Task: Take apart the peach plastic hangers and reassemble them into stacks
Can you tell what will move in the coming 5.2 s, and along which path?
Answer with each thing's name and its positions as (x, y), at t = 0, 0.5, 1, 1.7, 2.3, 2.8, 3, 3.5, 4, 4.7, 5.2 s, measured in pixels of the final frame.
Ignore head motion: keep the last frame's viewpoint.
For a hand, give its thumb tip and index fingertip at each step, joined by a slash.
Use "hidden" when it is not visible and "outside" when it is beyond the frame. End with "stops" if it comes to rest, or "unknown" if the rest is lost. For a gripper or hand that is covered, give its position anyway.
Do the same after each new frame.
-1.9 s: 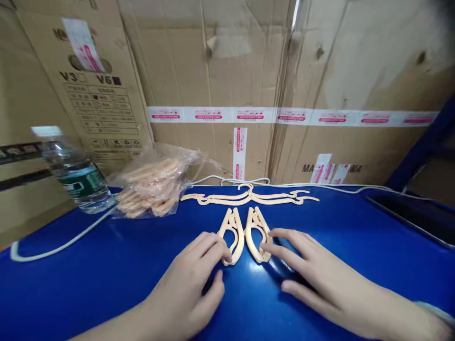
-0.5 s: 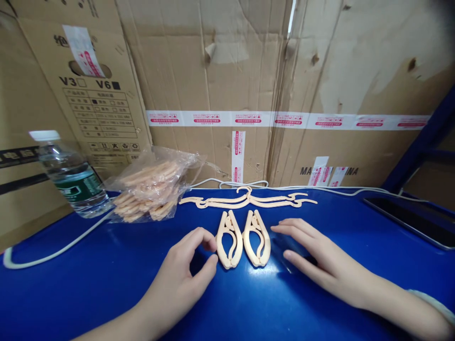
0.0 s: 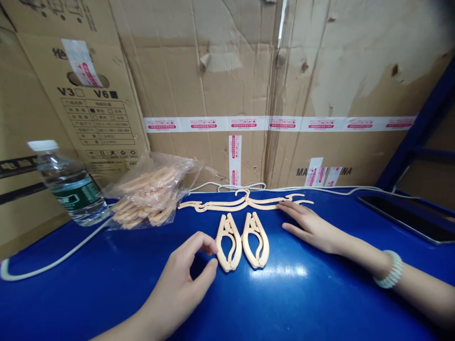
peach folding hanger: (247, 203) (259, 198) (253, 209) (247, 213) (249, 219) (254, 286) (248, 294) (256, 279) (256, 282) (282, 237) (280, 244)
left hand: (212, 256)/(216, 259) (211, 256)/(215, 255) (209, 239)/(198, 210) (212, 235)/(211, 221) (211, 235)/(209, 219) (231, 254)/(225, 225) (233, 259)/(223, 238) (240, 277)/(249, 257) (233, 291)/(245, 242) (223, 268)/(219, 222) (230, 282)/(236, 236)
right hand: (282, 224)/(276, 207) (294, 213)/(295, 217) (299, 227)/(296, 223) (317, 229)/(299, 224) (293, 231)/(284, 221) (280, 256)/(284, 252) (282, 295)/(262, 276) (287, 291)/(262, 250) (293, 308)/(259, 256) (284, 249)/(271, 217) (284, 276)/(268, 227)

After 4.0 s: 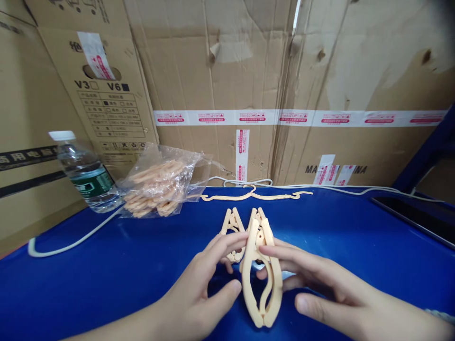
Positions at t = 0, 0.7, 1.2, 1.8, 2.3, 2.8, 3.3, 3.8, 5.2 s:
peach folding hanger: (232, 227) (232, 227) (234, 232) (228, 229) (227, 230) (224, 229) (223, 229) stops
peach folding hanger: (257, 214) (257, 214) (257, 214) (254, 234) (252, 233) (250, 232) (249, 232) (249, 237) (249, 237)
peach folding hanger: (262, 273) (288, 232) (287, 239) (283, 241) (279, 238) (276, 236) (275, 236) (276, 235) (277, 240)
peach folding hanger: (252, 193) (252, 193) (252, 193) (252, 193) (252, 193) (252, 193) (252, 193) (252, 193) (261, 190)
left hand: (237, 281)/(250, 236) (228, 259)/(225, 214) (235, 273)/(242, 229) (242, 296)/(257, 262) (240, 293)/(257, 260) (240, 293)/(255, 259) (240, 293)/(255, 261) (215, 232)/(216, 221) (208, 230)/(211, 223)
right hand: (298, 302)/(265, 250) (290, 245)/(277, 213) (289, 272)/(274, 222) (289, 278)/(267, 235) (285, 267)/(266, 235) (288, 263)/(270, 236) (286, 260)/(271, 239) (289, 253)/(271, 223) (298, 200)/(299, 204)

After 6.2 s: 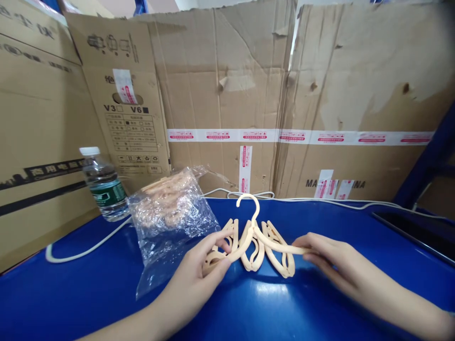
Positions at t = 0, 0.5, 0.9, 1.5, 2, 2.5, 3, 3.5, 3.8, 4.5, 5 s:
peach folding hanger: (253, 227) (257, 229) (253, 220) (257, 226) (270, 281) (263, 281) (265, 284) (268, 275) (270, 286) (299, 247) (303, 247)
left hand: (232, 258)/(235, 235) (230, 249)/(227, 245) (227, 242)/(221, 235) (230, 246)/(220, 230) (243, 255)/(240, 246) (248, 265)/(246, 253) (256, 286)/(263, 281) (256, 300)/(256, 259) (258, 317)/(256, 252) (247, 329)/(260, 254) (252, 333)/(256, 263)
right hand: (305, 253)/(295, 256) (339, 243)/(306, 232) (322, 243)/(297, 231) (311, 231)/(298, 222) (301, 240)/(301, 224) (297, 304)/(271, 267) (303, 329)/(274, 267) (305, 332)/(271, 270) (308, 337)/(270, 278) (312, 243)/(289, 226) (299, 250)/(289, 233)

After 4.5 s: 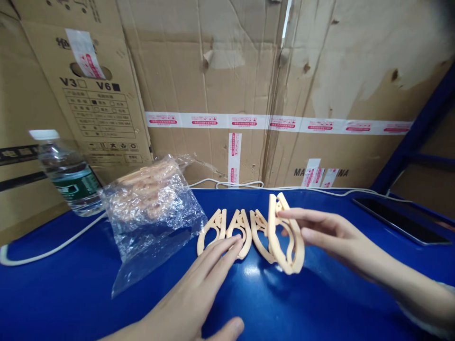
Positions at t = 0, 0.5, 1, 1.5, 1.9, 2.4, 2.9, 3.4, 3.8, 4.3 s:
peach folding hanger: (213, 233) (214, 230) (214, 232) (218, 205) stops
peach folding hanger: (239, 233) (239, 234) (239, 234) (237, 204) stops
peach folding hanger: (262, 236) (262, 236) (265, 235) (256, 209) stops
peach folding hanger: (285, 235) (289, 234) (293, 234) (281, 210) (280, 204) (283, 211) (283, 211) (283, 211) (279, 212) (278, 204)
clear plastic bag: (151, 222) (151, 222) (151, 222) (151, 222) (151, 222) (152, 225) (246, 257) (267, 279) (259, 296) (256, 317)
left hand: (230, 319)/(245, 245) (236, 322)/(242, 253) (242, 335)/(244, 254) (252, 248)/(243, 215) (235, 268)/(260, 250) (174, 232)/(185, 206) (240, 300)/(252, 305) (266, 331)/(290, 315) (229, 292)/(241, 272) outside/(258, 322)
right hand: (298, 231)/(276, 215) (285, 238)/(276, 221) (273, 299)/(253, 245) (249, 245)/(243, 214) (266, 234)/(258, 213) (278, 227)/(270, 219) (300, 201)/(293, 194) (268, 259)/(253, 238) (278, 218)/(264, 211) (279, 205)/(259, 196)

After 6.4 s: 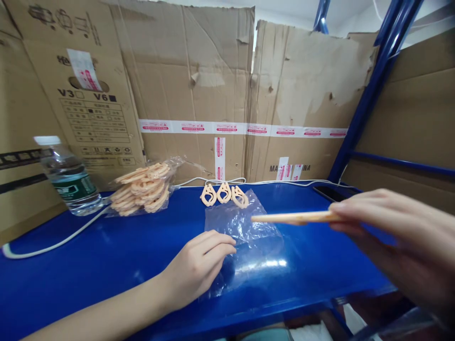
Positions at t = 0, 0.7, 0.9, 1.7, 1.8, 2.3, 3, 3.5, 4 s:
peach folding hanger: hidden (247, 236) (246, 245) (252, 223) (251, 224) (242, 217) (250, 230) (254, 230) (258, 232)
clear plastic bag: (242, 237) (226, 239) (228, 240) (227, 229) (226, 231) (227, 235) (225, 226) (226, 228) (236, 237)
left hand: (222, 252)/(237, 254) (218, 246)/(241, 243) (213, 238)/(231, 235) (270, 317)/(263, 256) (264, 318)/(261, 257) (261, 328)/(260, 276) (262, 283)/(241, 235) (283, 290)/(257, 238) (266, 287)/(266, 257)

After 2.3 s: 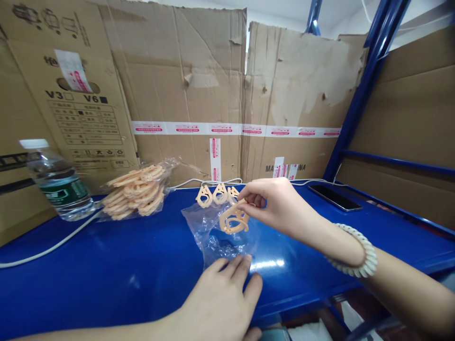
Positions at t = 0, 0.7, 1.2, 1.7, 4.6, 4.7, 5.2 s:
peach folding hanger: (233, 194) (233, 194) (233, 194) (233, 194) hidden (222, 260) (208, 242)
peach folding hanger: (235, 219) (243, 232) (247, 232) (252, 233) (243, 234) stops
clear plastic bag: (222, 237) (219, 228) (220, 230) (231, 239) (234, 257) stops
left hand: (255, 331)/(254, 278) (256, 285)/(235, 236) (277, 291)/(252, 239) (260, 289)/(261, 258) (200, 289)/(212, 269) stops
right hand: (241, 204)/(240, 205) (258, 238)/(251, 237) (262, 238)/(254, 238) (258, 261)/(258, 265) unknown

